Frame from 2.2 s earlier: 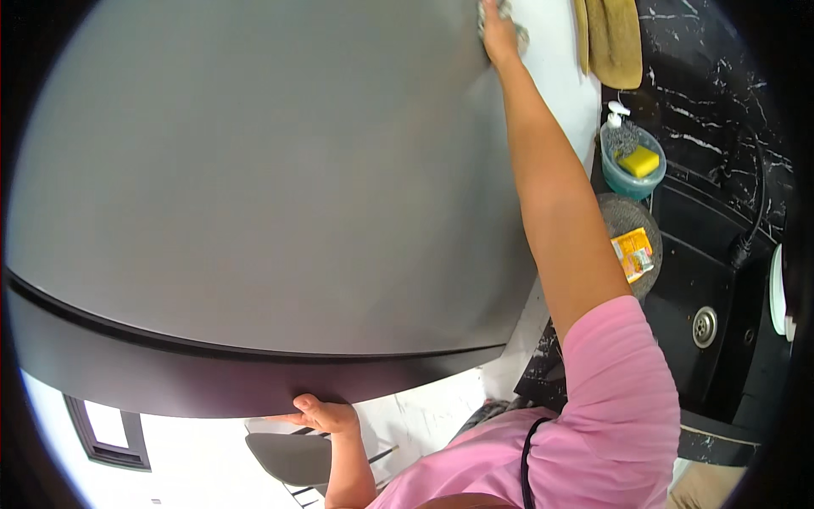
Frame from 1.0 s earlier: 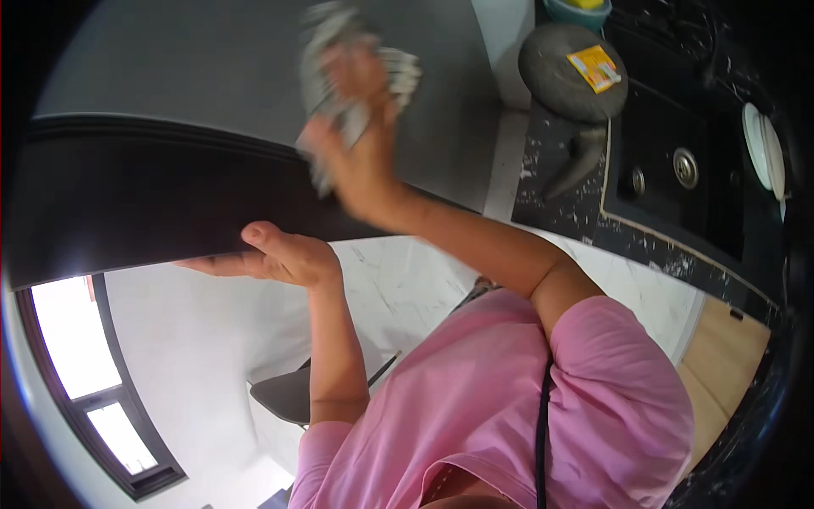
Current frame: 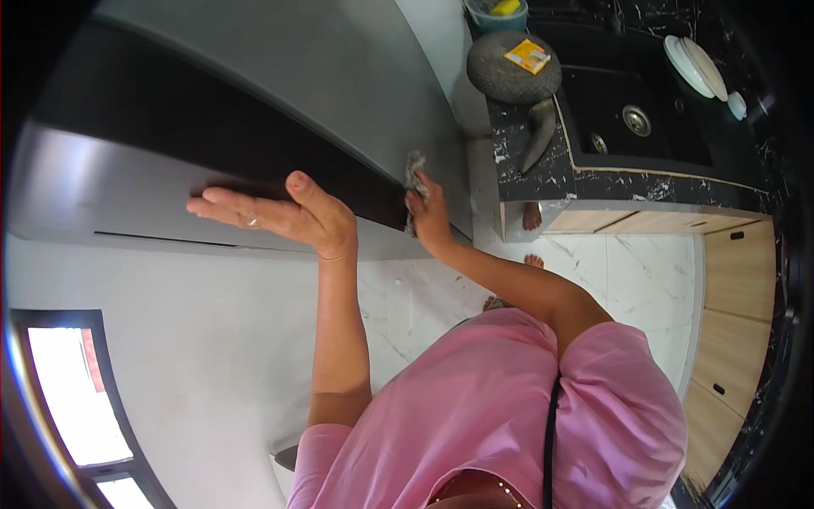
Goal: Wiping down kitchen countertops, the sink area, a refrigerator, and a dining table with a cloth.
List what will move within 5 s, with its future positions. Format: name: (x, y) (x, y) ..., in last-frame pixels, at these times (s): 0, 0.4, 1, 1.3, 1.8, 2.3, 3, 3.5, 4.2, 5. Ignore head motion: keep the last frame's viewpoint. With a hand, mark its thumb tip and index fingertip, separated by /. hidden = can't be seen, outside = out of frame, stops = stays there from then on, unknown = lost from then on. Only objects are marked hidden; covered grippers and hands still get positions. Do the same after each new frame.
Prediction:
checkered cloth: (415, 185) (311, 101) hidden hidden hidden outside outside (619, 28) (585, 19) (662, 170)
clear plastic bag of crackers: hidden hidden hidden hidden hidden hidden (537, 71) (537, 71) (539, 77) (507, 106)
left hand: (296, 172)/(204, 192) (299, 173)/(212, 191) (295, 190)/(214, 209) (296, 177)/(211, 208) (314, 200)/(238, 234) (309, 209)/(245, 240) (276, 216)/(210, 256) (282, 218)/(192, 250) (524, 142)/(477, 89) (496, 183)/(486, 135)
right hand: (409, 189)/(415, 176) (342, 124)/(333, 87) unknown

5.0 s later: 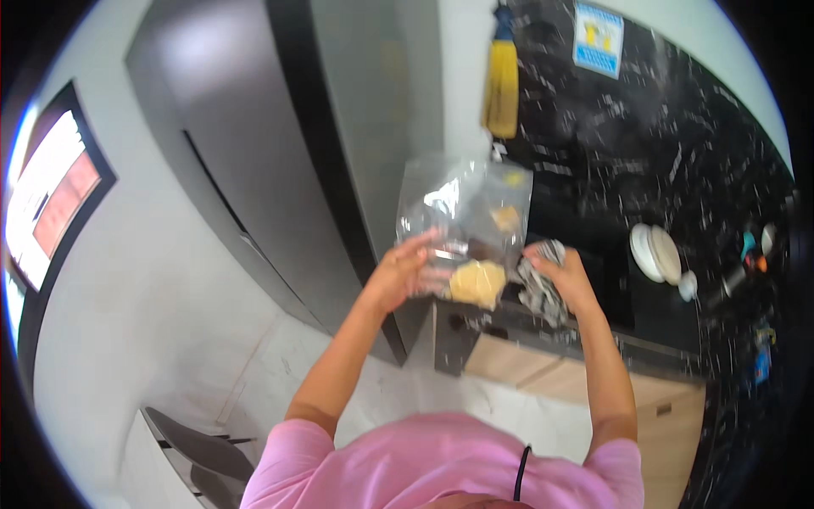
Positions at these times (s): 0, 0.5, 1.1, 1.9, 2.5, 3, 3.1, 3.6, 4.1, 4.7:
checkered cloth: (543, 286) (526, 219) outside outside (354, 37) (371, 199) (356, 173) (391, 227) (396, 296) (422, 374)
clear plastic bag of crackers: (464, 232) (421, 167) outside hidden hidden hidden hidden hidden hidden hidden
left hand: (427, 250)/(437, 233) (377, 221)/(390, 188) (291, 216)/(284, 187) (349, 197)/(334, 159) (348, 193)/(326, 148) (328, 218)/(309, 179) (331, 212)/(309, 172) (346, 205)/(310, 174) (348, 208)/(321, 176) (268, 505)/(236, 502)
right hand: (530, 261)/(525, 253) (498, 186)/(491, 182) unknown

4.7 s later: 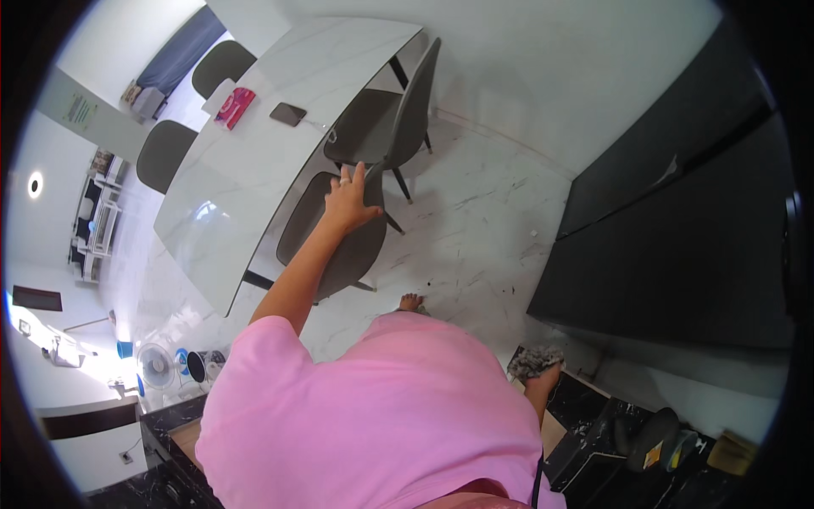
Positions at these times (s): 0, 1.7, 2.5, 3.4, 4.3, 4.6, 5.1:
checkered cloth: (534, 363) hidden (743, 178) hidden hidden hidden (729, 347)
left hand: (376, 211)/(367, 170) (556, 230)/(567, 217) (565, 176)/(577, 175) (566, 173)/(576, 175) (578, 188)/(589, 193) (595, 191)/(606, 197) (726, 300)/(750, 297)

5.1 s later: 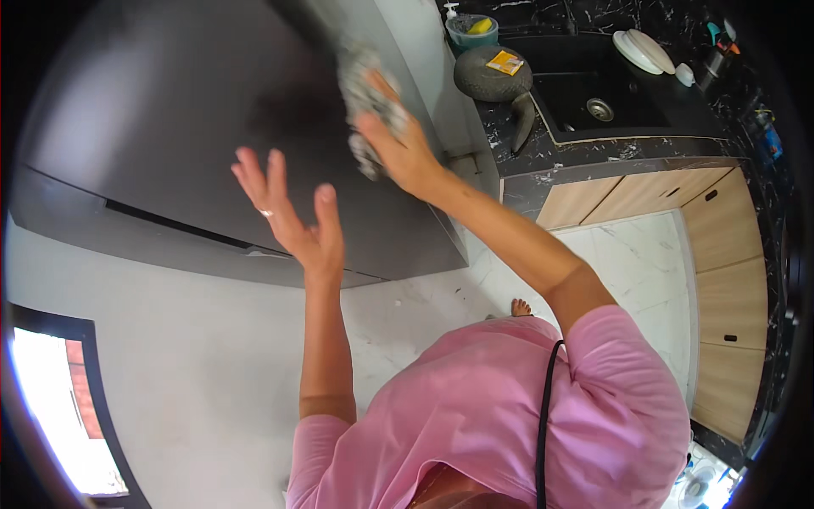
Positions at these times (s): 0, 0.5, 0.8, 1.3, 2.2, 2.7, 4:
checkered cloth: (366, 108) (419, 139) (343, 25) (412, 146) (418, 134) (417, 133) (423, 174)
left hand: (328, 182)/(291, 147) (364, 96)/(260, 97) unknown
right hand: (359, 126)/(368, 83) (396, 125)/(402, 115) (333, 38)/(340, 16) (412, 133)/(417, 139) (407, 112)/(406, 115) (407, 110)/(409, 113) (421, 158)/(423, 156)

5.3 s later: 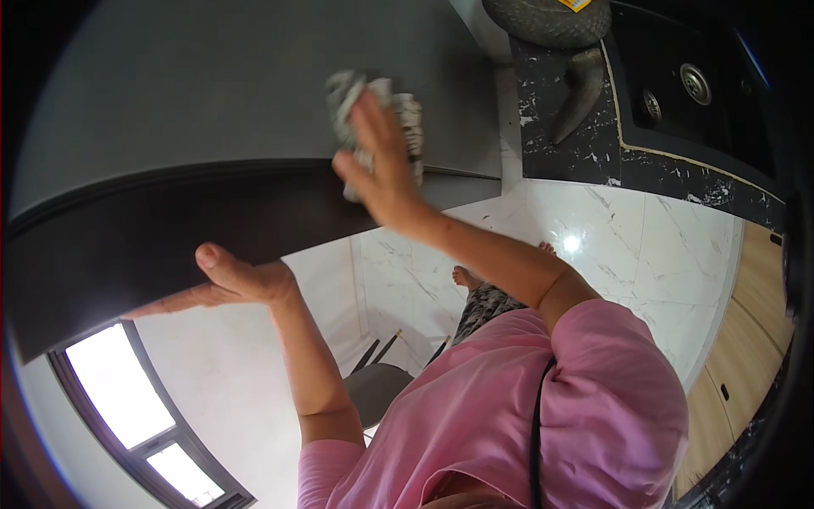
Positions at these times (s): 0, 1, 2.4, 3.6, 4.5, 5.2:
checkered cloth: (375, 127) (452, 161) (357, 88) (201, 159) hidden (556, 398)
left hand: (199, 234)/(123, 298) (193, 241)/(125, 291) (209, 231)/(125, 282) (190, 251)/(132, 270) (187, 279)/(119, 281) (456, 262)/(450, 231)
right hand: (351, 145)/(374, 96) (449, 127)/(452, 125) (323, 81)/(342, 32) (193, 247)/(156, 165) (549, 252)/(550, 248) (566, 391)/(572, 388)

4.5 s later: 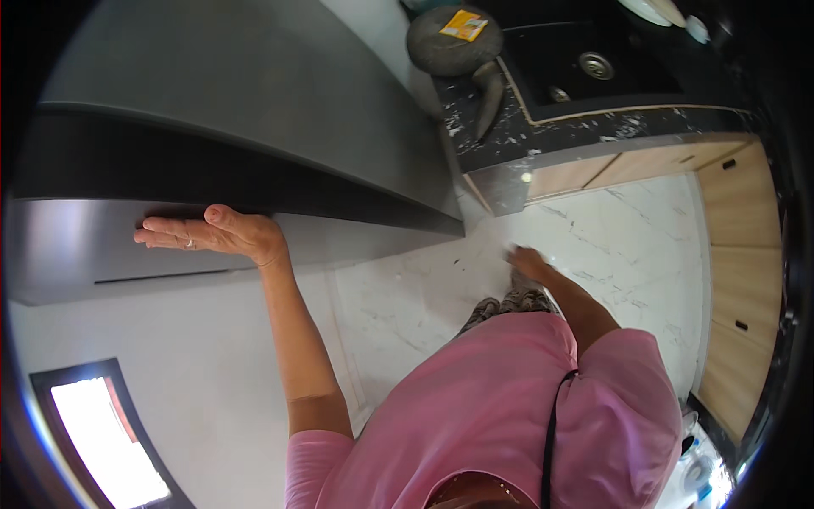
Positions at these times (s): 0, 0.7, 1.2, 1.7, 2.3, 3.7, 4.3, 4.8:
checkered cloth: hidden (569, 402) (603, 389) (652, 378) (783, 239) hidden hidden hidden
left hand: (211, 205)/(145, 217) (426, 268)/(414, 237) (457, 270)/(457, 261) (599, 262)/(596, 251) (782, 214)/(783, 239) unknown
right hand: (516, 262)/(516, 259) (577, 391)/(582, 386) (614, 373)/(612, 374) (667, 360)/(663, 364) unknown

